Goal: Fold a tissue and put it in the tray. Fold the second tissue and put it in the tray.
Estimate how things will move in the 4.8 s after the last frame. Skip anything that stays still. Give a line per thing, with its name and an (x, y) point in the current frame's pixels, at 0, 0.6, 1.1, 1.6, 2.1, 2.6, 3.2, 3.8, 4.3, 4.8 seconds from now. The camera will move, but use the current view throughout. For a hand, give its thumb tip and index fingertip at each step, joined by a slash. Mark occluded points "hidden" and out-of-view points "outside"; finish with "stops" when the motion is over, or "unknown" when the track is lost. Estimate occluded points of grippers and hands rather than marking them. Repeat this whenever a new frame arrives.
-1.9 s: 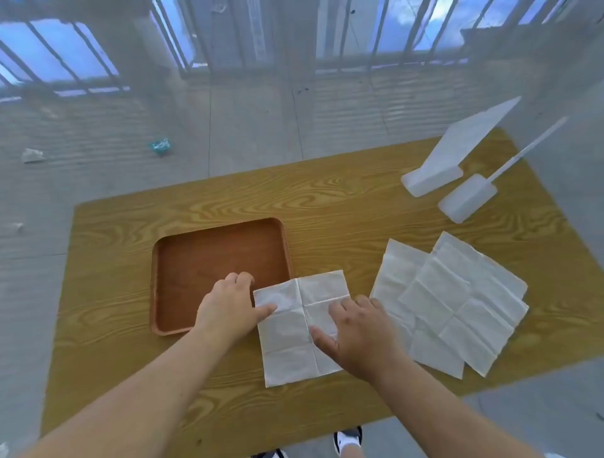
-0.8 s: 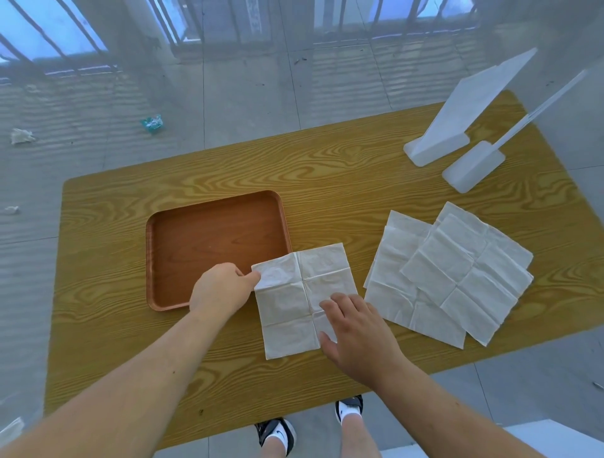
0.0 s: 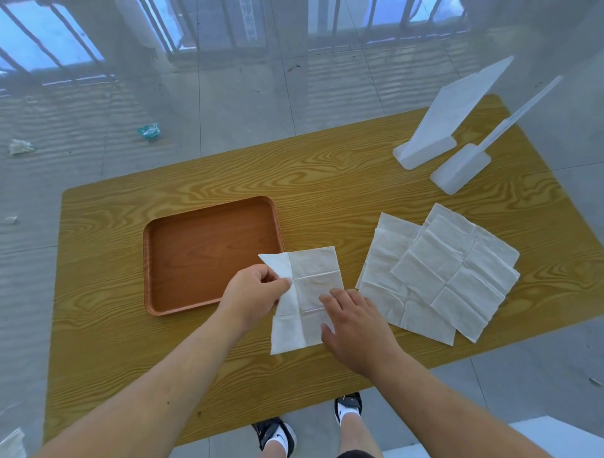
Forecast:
white paper tissue: (304, 299) (324, 296) (317, 292) (319, 280) (306, 268) (282, 272) (214, 253) stops
left hand: (289, 280)/(277, 290) (308, 308)/(301, 306) (318, 311)/(312, 299) (308, 274)/(307, 275) (287, 261)/(291, 265) (256, 260)/(263, 261) (192, 252)/(191, 265) (196, 254)/(184, 265) (338, 245)/(328, 240) (420, 252)/(401, 248)
right hand: (323, 323)/(323, 295) (368, 301)/(359, 296) (336, 314)/(334, 305) (327, 285)/(326, 277) (317, 258)/(309, 255) (306, 256)/(285, 254) (232, 251)/(233, 259) (233, 246)/(243, 254) (386, 261)/(396, 253) (495, 295)/(514, 302)

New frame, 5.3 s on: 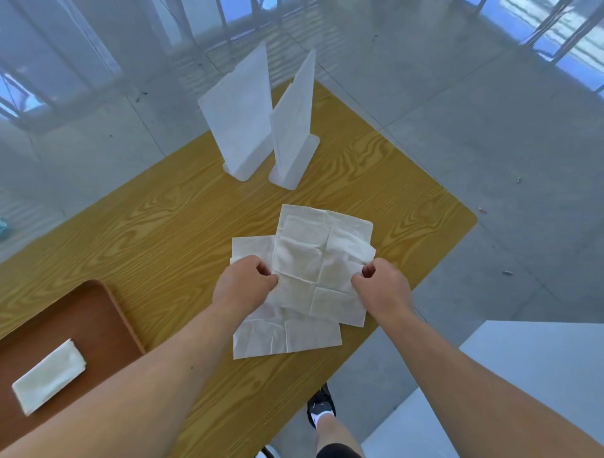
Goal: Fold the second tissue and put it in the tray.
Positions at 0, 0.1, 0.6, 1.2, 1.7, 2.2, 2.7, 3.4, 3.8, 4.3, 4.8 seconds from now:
white paper tissue: (319, 269) (322, 267) (270, 285) (244, 293) (220, 298) (253, 298) (253, 283) (261, 272) (254, 267) (263, 292) (258, 296)
left hand: (274, 274)/(265, 279) (275, 274)/(266, 279) (210, 302)/(202, 290) (192, 359)/(183, 337) (183, 301)/(166, 280) (241, 344)/(228, 307) (247, 316)/(243, 318) (255, 307)/(249, 314) (256, 306)/(249, 310) (202, 307)/(200, 314) (204, 293)/(213, 298)
right hand: (362, 277)/(365, 280) (361, 274)/(364, 275) (297, 296)/(326, 271) (267, 292)/(290, 263) (230, 283)/(236, 241) (290, 317)/(317, 283) (292, 268)/(299, 272) (263, 278)/(276, 295) (252, 284)/(248, 304) (299, 302)/(296, 300) (267, 283)/(249, 274)

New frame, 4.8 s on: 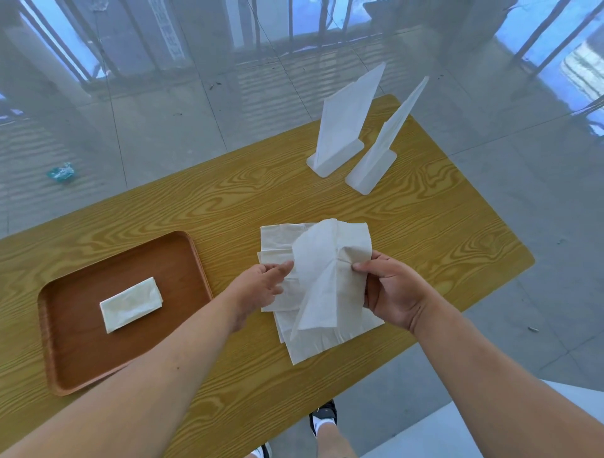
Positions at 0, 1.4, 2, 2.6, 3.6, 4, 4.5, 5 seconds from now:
white paper tissue: (328, 279) (283, 290) (277, 283) (278, 280) (265, 256) (282, 260) (272, 281) (268, 295)
left hand: (295, 261)/(288, 271) (245, 279)/(249, 276) (232, 285)/(239, 278) (228, 265)/(243, 270) (253, 250)/(250, 233) (257, 260)/(256, 250) (264, 274)/(263, 264) (247, 259)/(262, 273)
right hand: (352, 266)/(338, 254) (331, 272)/(317, 269) (316, 275)/(304, 266) (337, 278)/(307, 270) (274, 279)/(286, 242) (295, 250)/(284, 252) (284, 285)/(281, 272) (283, 309)/(271, 297)

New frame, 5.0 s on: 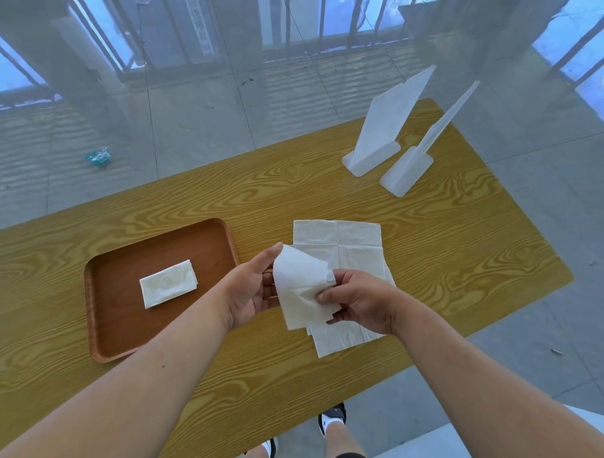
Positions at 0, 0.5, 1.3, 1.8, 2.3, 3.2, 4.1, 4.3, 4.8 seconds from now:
white paper tissue: (304, 286) (309, 272) (308, 275) (310, 278) (301, 269) (215, 280) (160, 283) (170, 283) (164, 283)
left hand: (287, 249)/(297, 264) (289, 274)/(291, 258) (294, 252)/(299, 249) (286, 262)/(294, 256) (290, 264)/(294, 257) (193, 291)/(190, 267) (152, 304)/(147, 273) (164, 311)/(158, 277) (245, 286)/(238, 255)
right hand: (318, 301)/(306, 288) (334, 282)/(332, 275) (313, 262)/(307, 259) (323, 264)/(309, 256) (322, 248)/(306, 256) (229, 280)/(225, 257) (160, 293)/(160, 259) (173, 304)/(173, 272) (263, 279)/(267, 244)

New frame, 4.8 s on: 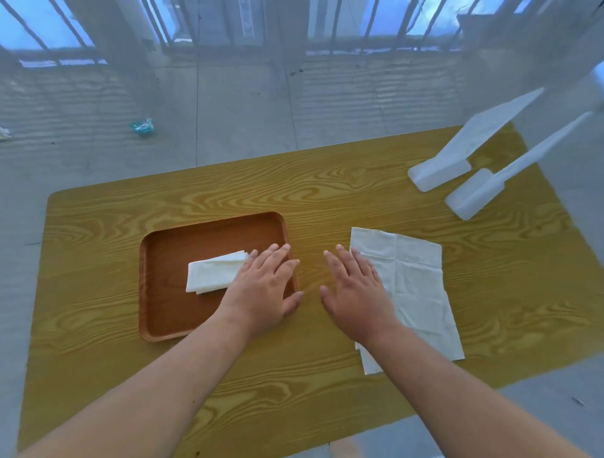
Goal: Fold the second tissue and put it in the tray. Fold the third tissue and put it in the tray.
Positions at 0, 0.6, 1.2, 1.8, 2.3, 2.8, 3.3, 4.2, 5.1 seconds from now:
white paper tissue: (398, 272) (398, 272) (398, 272) (398, 272) (396, 279) (397, 279) (401, 278) (331, 256) (359, 285)
left hand: (304, 290)/(296, 255) (365, 282)/(344, 286) (361, 279)/(350, 283) (392, 254)/(381, 240) (395, 249)/(384, 234) (392, 250)/(383, 238) (403, 244)/(394, 243) (309, 237)/(329, 234) (324, 264)/(324, 272)
right hand: (322, 285)/(328, 249) (412, 317)/(414, 288) (415, 319)/(410, 289) (415, 322)/(405, 305) (420, 325)/(407, 305) (420, 327)/(407, 307) (425, 324)/(422, 321) (351, 256)/(323, 267) (386, 276)/(379, 276)

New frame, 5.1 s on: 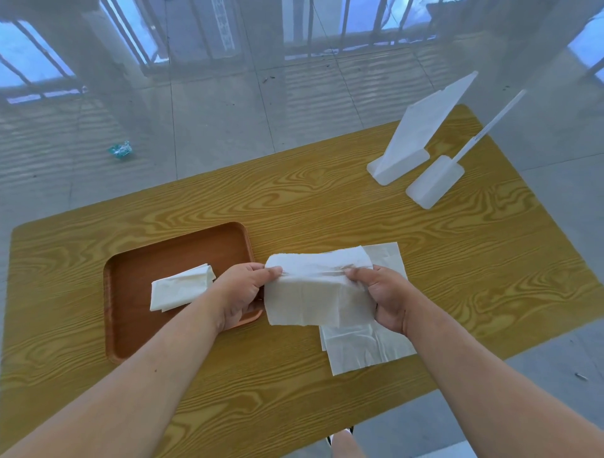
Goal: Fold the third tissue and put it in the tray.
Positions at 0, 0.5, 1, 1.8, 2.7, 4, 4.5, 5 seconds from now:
white paper tissue: (318, 286) (325, 292) (324, 289) (313, 269) (325, 276) (322, 269) (317, 272) (284, 277)
left hand: (281, 269)/(283, 277) (270, 285)/(286, 280) (289, 277)/(286, 253) (299, 258)/(291, 241) (314, 276)/(286, 242) (307, 266)/(303, 266) (302, 253)/(305, 256) (251, 269)/(263, 268)
right hand: (343, 274)/(338, 275) (361, 283)/(349, 278) (373, 272)/(366, 254) (334, 270)/(326, 266) (332, 281)/(343, 250) (335, 264)/(333, 264) (325, 264)/(316, 259) (298, 269)/(284, 266)

